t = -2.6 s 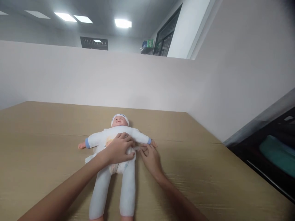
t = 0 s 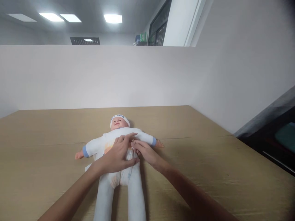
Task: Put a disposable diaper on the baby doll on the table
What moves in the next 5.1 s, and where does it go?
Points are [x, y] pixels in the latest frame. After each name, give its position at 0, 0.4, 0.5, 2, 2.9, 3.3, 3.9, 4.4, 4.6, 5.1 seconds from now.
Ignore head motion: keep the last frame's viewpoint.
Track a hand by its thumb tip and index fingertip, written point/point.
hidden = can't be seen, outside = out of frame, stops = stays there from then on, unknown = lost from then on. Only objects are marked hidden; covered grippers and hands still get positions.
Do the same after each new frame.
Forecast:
left hand: [137, 159]/[138, 138] [131, 151]/[136, 132] [131, 148]/[136, 133] [101, 163]/[102, 153] [97, 159]/[97, 155] [103, 155]/[102, 148] [109, 149]/[106, 143] [112, 148]/[109, 140] [112, 147]/[110, 140] [116, 149]/[113, 145]
right hand: [131, 142]/[136, 150] [129, 141]/[132, 151] [131, 141]/[133, 150] [120, 160]/[111, 155] [106, 166]/[94, 151] [104, 167]/[92, 145] [98, 179]/[100, 133] [103, 172]/[103, 130] [103, 172]/[103, 131] [114, 148]/[106, 131]

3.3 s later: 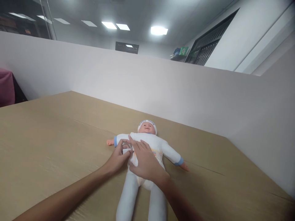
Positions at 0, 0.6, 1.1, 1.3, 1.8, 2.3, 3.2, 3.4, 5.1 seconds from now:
left hand: [132, 150]/[130, 143] [139, 147]/[136, 141] [142, 147]/[140, 140] [143, 147]/[141, 140] [147, 151]/[144, 146] [144, 153]/[146, 152] [155, 180]/[164, 180] [153, 202]/[150, 206] [136, 182]/[135, 172]
right hand: [132, 161]/[127, 138] [132, 169]/[137, 131] [137, 165]/[140, 129] [137, 165]/[140, 130] [147, 148]/[141, 131] [149, 149]/[145, 131] unknown

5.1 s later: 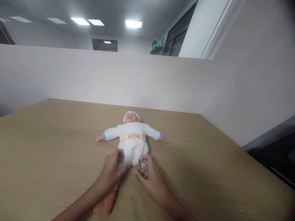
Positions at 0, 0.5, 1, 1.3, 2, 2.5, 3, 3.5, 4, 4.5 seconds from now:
white and orange disposable diaper: [133, 148] [134, 150] [132, 149] [133, 149] [132, 153] stops
left hand: [127, 165]/[125, 158] [130, 165]/[126, 159] [131, 164]/[127, 160] [131, 164]/[128, 161] [123, 170]/[122, 161] [124, 168]/[126, 168] [123, 170]/[125, 170] [128, 173]/[127, 172] [127, 171]/[128, 173] [127, 171]/[127, 166]
right hand: [137, 171]/[139, 162] [136, 179]/[137, 162] [137, 169]/[138, 160] [139, 164]/[142, 164] [139, 166]/[139, 167] [138, 166]/[138, 167] [138, 168]/[137, 170] [138, 173]/[135, 173] [137, 172]/[134, 172] [138, 170]/[137, 170]

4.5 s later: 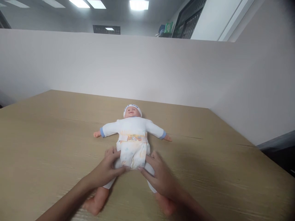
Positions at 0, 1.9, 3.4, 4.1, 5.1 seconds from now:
left hand: [128, 166]/[128, 161] [127, 156]/[125, 165] [127, 153]/[127, 163] [126, 154]/[127, 162] [121, 167]/[125, 161]
right hand: [140, 166]/[138, 166] [141, 159]/[137, 155] [141, 158]/[137, 155] [142, 159]/[138, 152] [142, 168]/[143, 164]

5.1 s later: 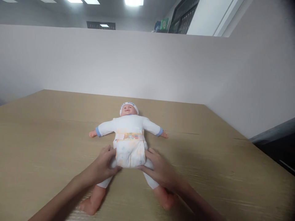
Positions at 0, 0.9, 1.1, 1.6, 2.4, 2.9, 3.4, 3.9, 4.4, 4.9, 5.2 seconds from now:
right hand: [139, 166]/[140, 162] [141, 167]/[141, 164] [138, 169]/[139, 163] [137, 166]/[140, 165] [138, 169]/[138, 165] [142, 169]/[140, 166] [139, 169]/[140, 169] [139, 168]/[140, 169] [140, 168]/[140, 168] [140, 170]/[140, 168] [139, 173]/[141, 169]

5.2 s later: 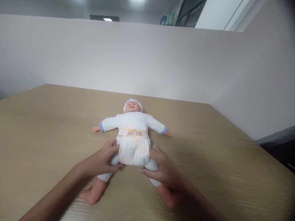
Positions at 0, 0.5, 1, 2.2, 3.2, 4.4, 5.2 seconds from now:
left hand: [120, 165]/[126, 157] [122, 166]/[125, 157] [120, 165]/[125, 156] [119, 165]/[126, 156] [120, 165]/[126, 157] [121, 148]/[119, 156] [121, 144]/[119, 150]
right hand: [141, 170]/[144, 166] [142, 168]/[142, 164] [142, 166]/[142, 164] [141, 165]/[143, 165] [141, 166]/[143, 165] [147, 153]/[152, 165] [146, 152]/[146, 153]

